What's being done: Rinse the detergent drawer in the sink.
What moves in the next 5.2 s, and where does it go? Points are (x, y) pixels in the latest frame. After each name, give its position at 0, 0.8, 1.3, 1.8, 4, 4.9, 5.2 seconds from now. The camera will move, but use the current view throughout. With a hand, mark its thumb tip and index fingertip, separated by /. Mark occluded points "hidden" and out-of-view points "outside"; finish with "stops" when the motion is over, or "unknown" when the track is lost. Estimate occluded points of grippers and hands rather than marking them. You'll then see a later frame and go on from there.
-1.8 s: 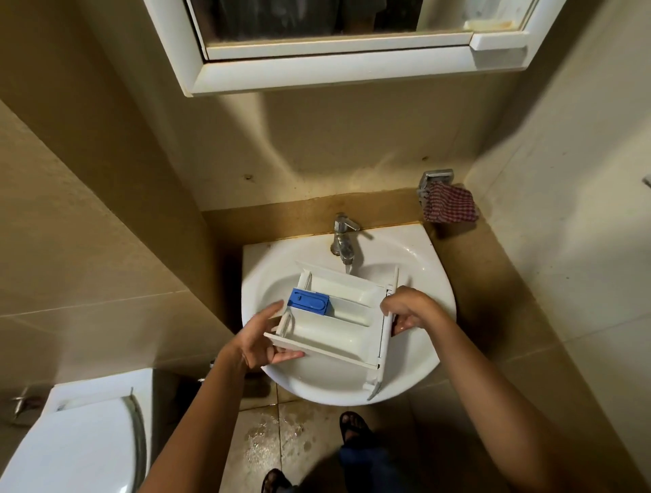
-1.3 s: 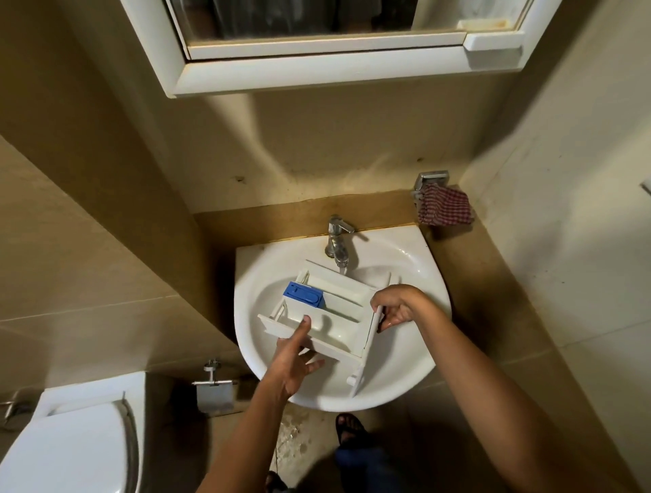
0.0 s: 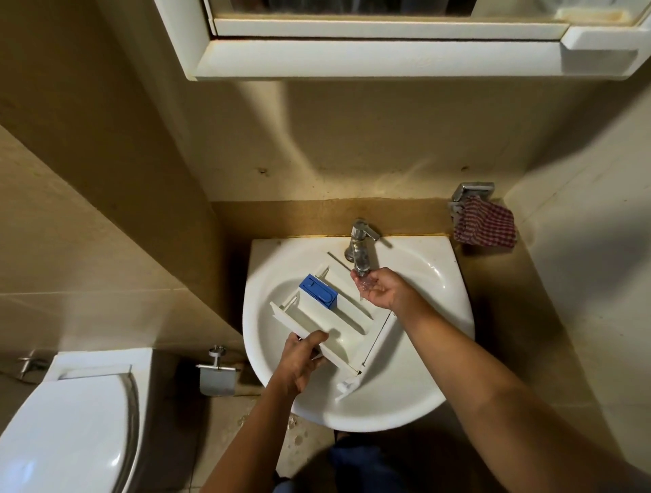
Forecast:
white detergent drawer with blue insert: (337, 318) (335, 317) (335, 315) (333, 317) (350, 328) (372, 355) (381, 359)
left hand: (327, 339)/(323, 328) (329, 336)/(322, 325) (330, 335)/(318, 321) (330, 336)/(317, 320) (327, 346)/(326, 346) (329, 337)/(345, 354) (333, 338)/(338, 349)
right hand: (363, 279)/(355, 275) (330, 298)/(322, 287) (358, 277)/(354, 278) (339, 293)/(333, 297) (344, 373)/(355, 370) (370, 241)/(370, 240) (374, 249)/(371, 255)

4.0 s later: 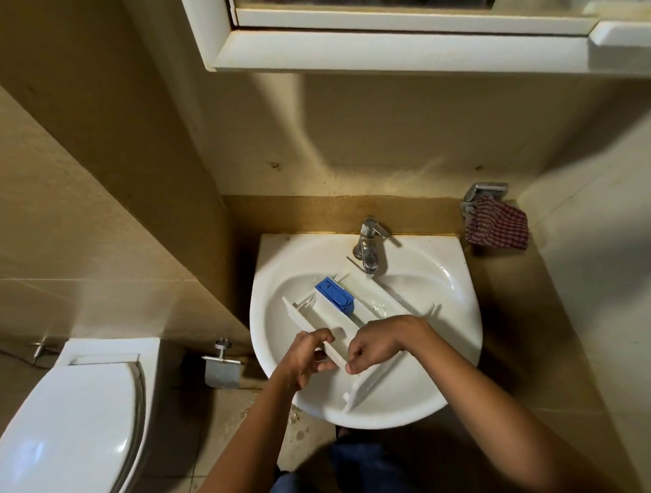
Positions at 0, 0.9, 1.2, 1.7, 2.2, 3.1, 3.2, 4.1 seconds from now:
white detergent drawer with blue insert: (356, 325) (378, 352) (386, 357) (373, 341) (341, 313) (317, 337) (317, 337) (348, 327)
left hand: (333, 342)/(332, 342) (335, 333)/(350, 351) (340, 334)/(343, 345) (319, 312)/(330, 336) (262, 280)/(300, 317) (335, 297)/(275, 285) (335, 301)/(273, 285) (332, 316)/(308, 335)
right hand: (350, 369)/(360, 367) (379, 239)/(380, 237) (383, 247)/(380, 253) (363, 300)/(363, 302) (364, 272)/(363, 278) (334, 287)/(327, 289) (334, 291)/(327, 292) (404, 264)/(397, 255)

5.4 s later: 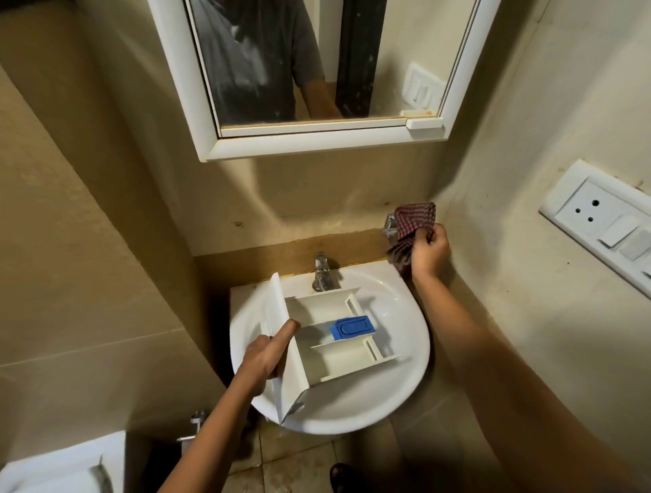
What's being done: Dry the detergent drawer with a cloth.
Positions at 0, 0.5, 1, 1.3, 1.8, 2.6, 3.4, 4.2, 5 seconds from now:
white detergent drawer with blue insert: (320, 338) (276, 372) (201, 471) outside hidden hidden hidden hidden hidden
red checkered cloth: (411, 230) (340, 291) (253, 349) (165, 440) outside hidden hidden hidden hidden
left hand: (298, 323)/(290, 351) (244, 366)/(245, 378) outside outside unknown
right hand: (422, 228)/(422, 228) (360, 274)/(348, 278) (254, 328)/(251, 330) (149, 435)/(141, 437) outside unknown

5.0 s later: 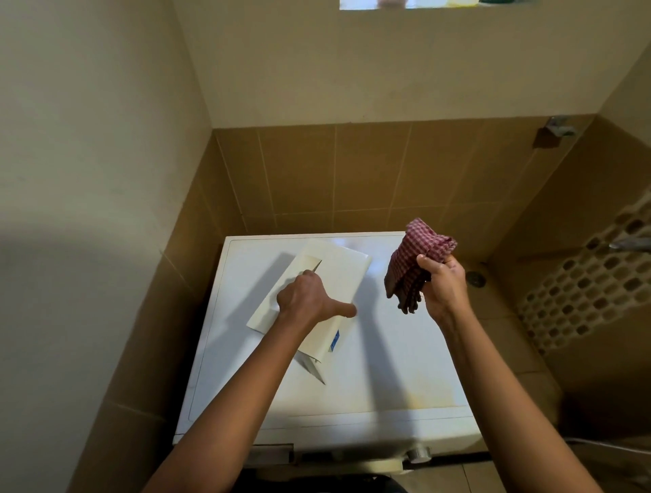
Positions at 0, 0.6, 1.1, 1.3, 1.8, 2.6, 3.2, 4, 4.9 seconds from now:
white detergent drawer with blue insert: (313, 305) (318, 304) (320, 306) (322, 306) (323, 304) (322, 303) (340, 305) (342, 307) (340, 310)
red checkered cloth: (415, 262) (344, 224) (335, 280) (323, 296) (349, 282) (304, 316) (330, 305) (336, 313) (357, 327)
left hand: (354, 307)/(309, 281) (294, 279)/(312, 269) (290, 278)/(290, 269) (290, 278)/(292, 270) (290, 278)/(289, 272) (255, 259)/(288, 276) (290, 272)/(315, 282) (308, 286)/(316, 290) (307, 296)/(311, 301)
right hand: (417, 259)/(420, 247) (354, 248)/(344, 236) (313, 266)/(334, 240) (296, 302)/(303, 262) (334, 270)/(344, 242) (281, 346)/(272, 311) (305, 298)/(311, 265) (317, 292)/(314, 266) (347, 301)/(355, 266)

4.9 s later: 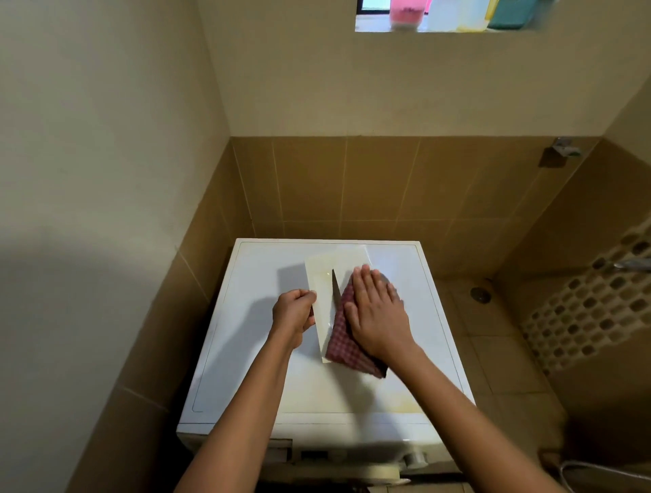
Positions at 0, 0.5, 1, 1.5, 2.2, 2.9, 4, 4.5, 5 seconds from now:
white detergent drawer with blue insert: (343, 310) (332, 317) (339, 322) (336, 320) (324, 336) (323, 334) (328, 330) (326, 321) (318, 323)
red checkered cloth: (359, 325) (318, 330) (334, 284) (351, 333) (315, 383) (347, 345) (284, 353) (295, 349) (306, 401)
left hand: (312, 295)/(316, 299) (297, 312)/(304, 313) (305, 312)/(308, 311) (301, 312)/(304, 314) (291, 313)/(289, 334) (298, 330)/(297, 341) (280, 323)/(296, 343) (286, 320)/(298, 341) (268, 322)/(290, 333)
right hand: (350, 299)/(359, 268) (287, 309)/(275, 290) (317, 255)/(333, 232) (352, 296)/(377, 302) (317, 343)/(322, 350) (352, 317)/(354, 317) (285, 369)/(283, 356) (293, 361)/(295, 344) (308, 429)/(292, 393)

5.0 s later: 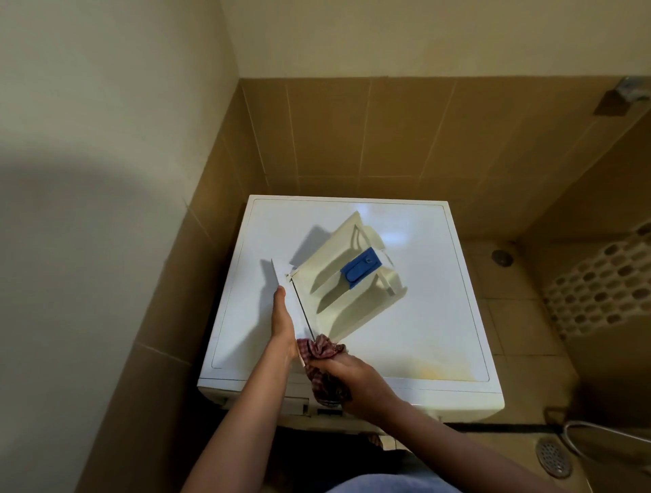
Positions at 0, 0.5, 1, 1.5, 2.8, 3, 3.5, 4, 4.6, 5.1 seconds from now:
white detergent drawer with blue insert: (337, 288) (330, 288) (348, 287) (353, 298) (366, 308) stops
red checkered cloth: (323, 366) (330, 364) (350, 350) (370, 320) (378, 336) (369, 332) (371, 320) (360, 310) (356, 303) (361, 287)
left hand: (284, 286)/(307, 297) (281, 286)/(304, 300) (296, 277)/(315, 288) (309, 270)/(312, 291) (336, 270)/(331, 290) (335, 269)/(329, 288) (335, 270)/(329, 292) (334, 270)/(328, 289) stops
right hand: (325, 393)/(310, 358) (327, 379)/(319, 358) (347, 358)/(341, 351) (386, 317)/(381, 303) (378, 360)/(381, 341) (354, 353)/(354, 341) (379, 320)/(370, 320) (381, 310)/(374, 285) (362, 317)/(360, 281) (366, 285)/(367, 274)

